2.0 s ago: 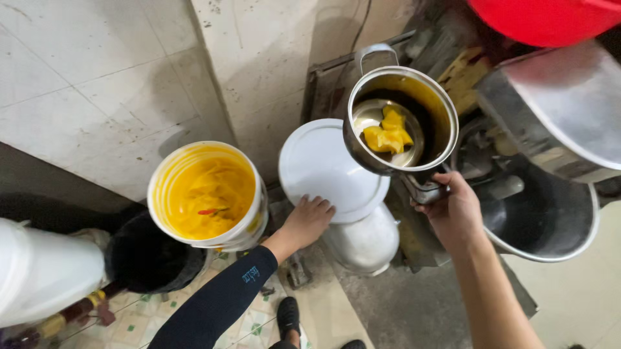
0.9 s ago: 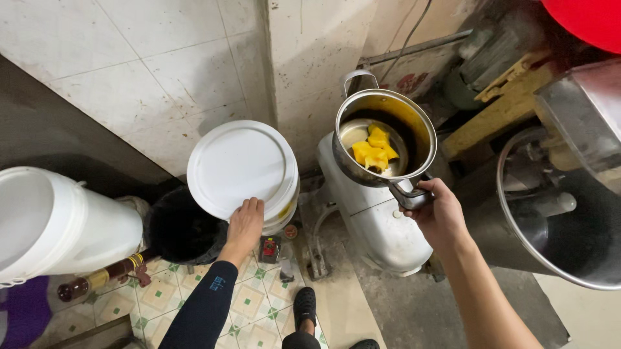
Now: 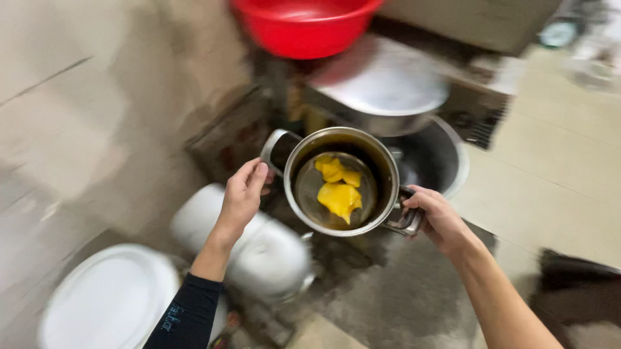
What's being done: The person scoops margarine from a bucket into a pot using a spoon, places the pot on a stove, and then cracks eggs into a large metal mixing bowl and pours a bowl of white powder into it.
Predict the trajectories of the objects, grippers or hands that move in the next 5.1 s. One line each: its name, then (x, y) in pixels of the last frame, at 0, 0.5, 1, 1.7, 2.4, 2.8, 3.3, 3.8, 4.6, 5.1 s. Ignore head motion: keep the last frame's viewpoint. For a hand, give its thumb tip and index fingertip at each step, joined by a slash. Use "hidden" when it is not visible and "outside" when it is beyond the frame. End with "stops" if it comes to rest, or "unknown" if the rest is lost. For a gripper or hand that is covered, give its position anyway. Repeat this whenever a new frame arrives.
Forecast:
small two-handled steel pot: (341, 181) outside outside outside outside outside outside outside outside outside
left hand: (261, 169)/(266, 163) (538, 142)/(529, 149) outside outside outside outside outside outside outside outside
right hand: (408, 200)/(402, 200) outside outside outside outside outside outside outside outside outside

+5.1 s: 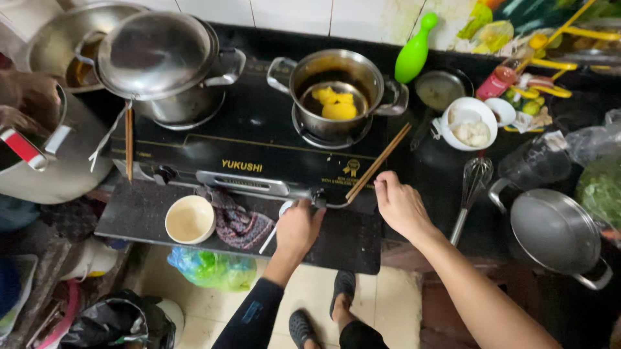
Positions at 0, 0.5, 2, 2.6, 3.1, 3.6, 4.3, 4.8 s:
left hand: (323, 210)/(309, 208) (327, 206)/(314, 208) outside unknown
right hand: (378, 183)/(382, 180) (370, 197)/(376, 194) unknown

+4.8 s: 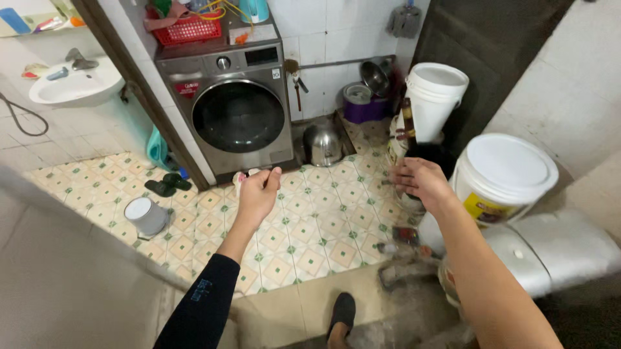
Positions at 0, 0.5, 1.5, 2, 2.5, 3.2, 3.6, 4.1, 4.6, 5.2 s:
large steel mixing bowl: (323, 144) (323, 144) (323, 144) (275, 154) (270, 132) (283, 78) (278, 88) (365, 132) (370, 248) outside
left hand: (276, 170)/(276, 183) (242, 112)/(246, 125) (254, 100)/(254, 106) (258, 119)/(254, 128) (241, 104)/(239, 121) (263, 45)/(260, 50) (289, 60)/(288, 62) (365, 90)/(364, 89) (397, 158)/(395, 152) outside
right hand: (409, 159)/(399, 163) (347, 86)/(342, 90) (300, 106)/(300, 112) (300, 159)/(296, 163) (300, 118)/(307, 123) (272, 56)/(282, 56) (285, 62)/(294, 66) (388, 168)/(395, 180) (360, 301)/(345, 327) outside

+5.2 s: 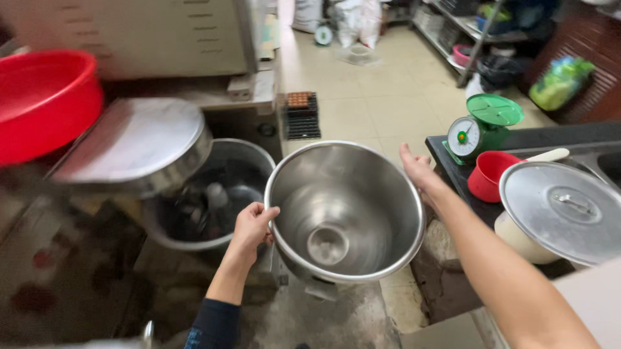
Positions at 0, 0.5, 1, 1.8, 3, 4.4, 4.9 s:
large steel mixing bowl: (343, 213) (376, 94) (388, 37) (390, 20) (365, 60) stops
left hand: (277, 209)/(272, 215) (326, 69)/(329, 81) (350, 23)/(352, 33) (362, 15)/(362, 21) (344, 57)/(342, 61) (319, 71)/(317, 68) (318, 71)/(320, 68)
right hand: (403, 145)/(415, 158) (433, 55)/(441, 70) (428, 13)/(434, 23) (414, 8)/(416, 17) (384, 54)/(388, 53) (336, 45)/(336, 47) (345, 44)/(345, 46)

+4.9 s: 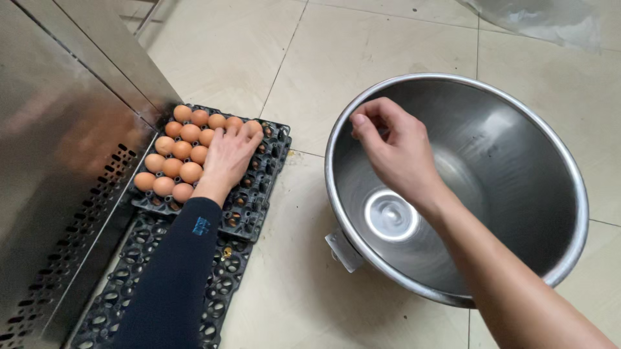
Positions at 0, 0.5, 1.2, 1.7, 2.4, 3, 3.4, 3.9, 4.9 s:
brown egg: (270, 172) (293, 214) (421, 333) (433, 348) (433, 290) (445, 276) (446, 269) (445, 266) (405, 268)
left hand: (245, 148)/(255, 137) (297, 219)/(304, 179) outside/(442, 326) outside/(453, 339) (422, 258)/(430, 236) (439, 277)/(435, 228) (438, 267)/(429, 222) (434, 261)/(437, 222) (400, 271)/(429, 238)
right hand: (356, 116)/(354, 119) (427, 179)/(416, 179) outside/(397, 301) outside/(400, 308) (444, 304)/(421, 242) (436, 275)/(434, 234) (434, 268)/(435, 227) (441, 258)/(438, 225) (473, 274)/(459, 239)

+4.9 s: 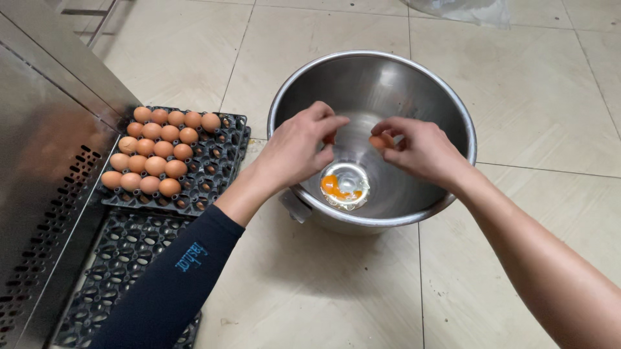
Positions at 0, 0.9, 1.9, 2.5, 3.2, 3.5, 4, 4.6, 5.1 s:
brown egg: (329, 139) (255, 103) (224, 160) stops
brown egg: (211, 122) hidden hidden (278, 109) (356, 158) (360, 162) (371, 162) (355, 147) (351, 150)
left hand: (331, 148)/(345, 122) (265, 110)/(256, 94) (232, 115)/(243, 99) (277, 139)/(284, 120) (323, 194)/(343, 172) (326, 198)/(346, 175) (331, 194)/(348, 170) (331, 130)/(344, 122) (350, 153)/(345, 128)
right hand: (386, 154)/(376, 133) (350, 113)/(342, 94) (315, 82)/(306, 82) (344, 128)/(335, 127) (343, 197)/(332, 188) (346, 202)/(337, 193) (346, 185)/(336, 180) (346, 149)/(333, 124) (347, 155)/(345, 131)

